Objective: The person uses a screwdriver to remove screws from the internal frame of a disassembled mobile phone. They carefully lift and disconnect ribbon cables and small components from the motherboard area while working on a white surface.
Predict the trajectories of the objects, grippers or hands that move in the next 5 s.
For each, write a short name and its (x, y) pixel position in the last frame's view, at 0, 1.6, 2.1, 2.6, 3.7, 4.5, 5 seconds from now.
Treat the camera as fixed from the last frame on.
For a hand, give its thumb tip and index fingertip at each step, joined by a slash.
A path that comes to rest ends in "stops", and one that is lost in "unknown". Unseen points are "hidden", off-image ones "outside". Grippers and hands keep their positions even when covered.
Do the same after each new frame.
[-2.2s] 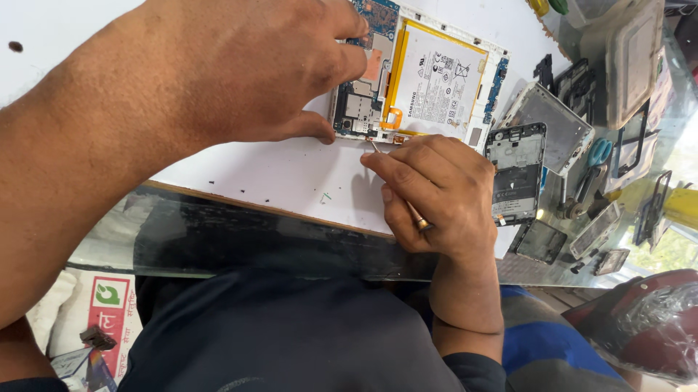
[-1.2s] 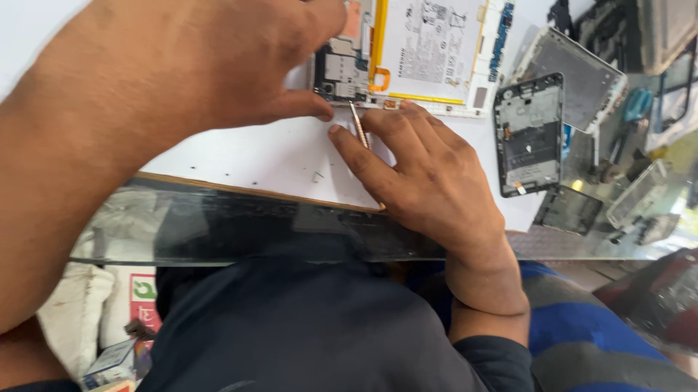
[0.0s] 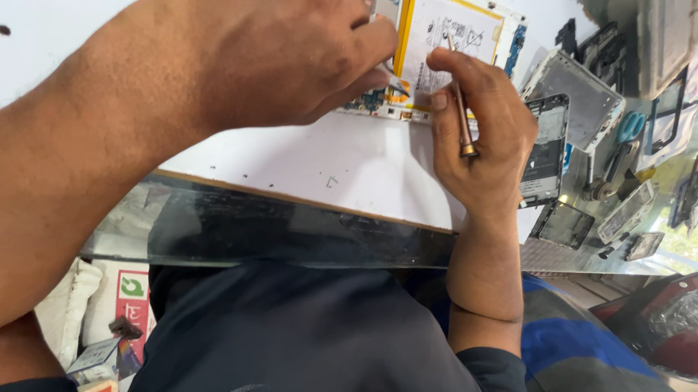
copper precision screwdriver: (459, 100) (463, 92) (452, 89) (422, 110) (438, 95) (434, 79) (407, 97)
blue motherboard with metal shields: (384, 60) (387, 50) (373, 62) (373, 68) (378, 41) (405, 10) (405, 10)
right hand: (444, 84)/(443, 60) (420, 79)/(433, 68) (406, 96)/(424, 76) (390, 112)/(388, 105) (417, 95)/(410, 81) (404, 100)/(412, 78) (380, 106)/(381, 87)

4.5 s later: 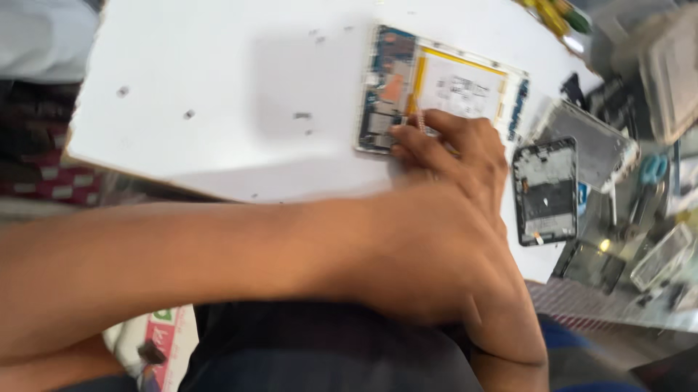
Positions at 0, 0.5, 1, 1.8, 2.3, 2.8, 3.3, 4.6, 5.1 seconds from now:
copper precision screwdriver: (423, 133) (404, 148) (403, 147) (515, 166) (494, 167) (485, 169) (487, 171) (447, 142) (434, 140)
right hand: (402, 150)/(405, 134) (383, 156)/(382, 141) (386, 152)/(386, 138) (468, 166)/(555, 159) (449, 161)/(514, 151) (532, 175)/(456, 164) (476, 174)/(459, 147) (412, 147)/(493, 138) (405, 144)/(478, 139)

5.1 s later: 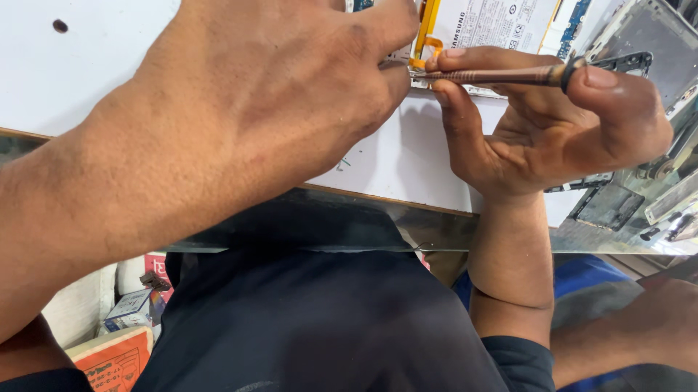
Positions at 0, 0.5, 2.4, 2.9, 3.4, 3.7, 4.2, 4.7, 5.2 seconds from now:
copper precision screwdriver: (496, 76) (477, 77) hidden hidden hidden hidden hidden (451, 67) (515, 76)
right hand: (443, 74)/(587, 89) (431, 81)/(548, 87) (403, 104)/(409, 82) (406, 102)/(419, 79) (417, 104)/(432, 76) (423, 118)/(449, 91) (423, 114)/(422, 86) (403, 64)/(491, 76) (468, 68)/(607, 83)

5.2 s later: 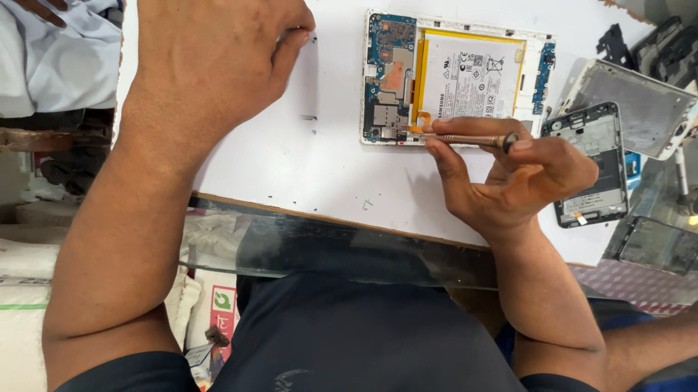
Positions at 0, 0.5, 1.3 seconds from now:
copper precision screwdriver: (462, 138) (523, 120) (519, 148)
left hand: (291, 39)/(286, 34) (363, 75)/(361, 66) (424, 119)/(422, 108)
right hand: (435, 138)/(516, 135) (476, 126)/(584, 129) (472, 146)/(585, 153)

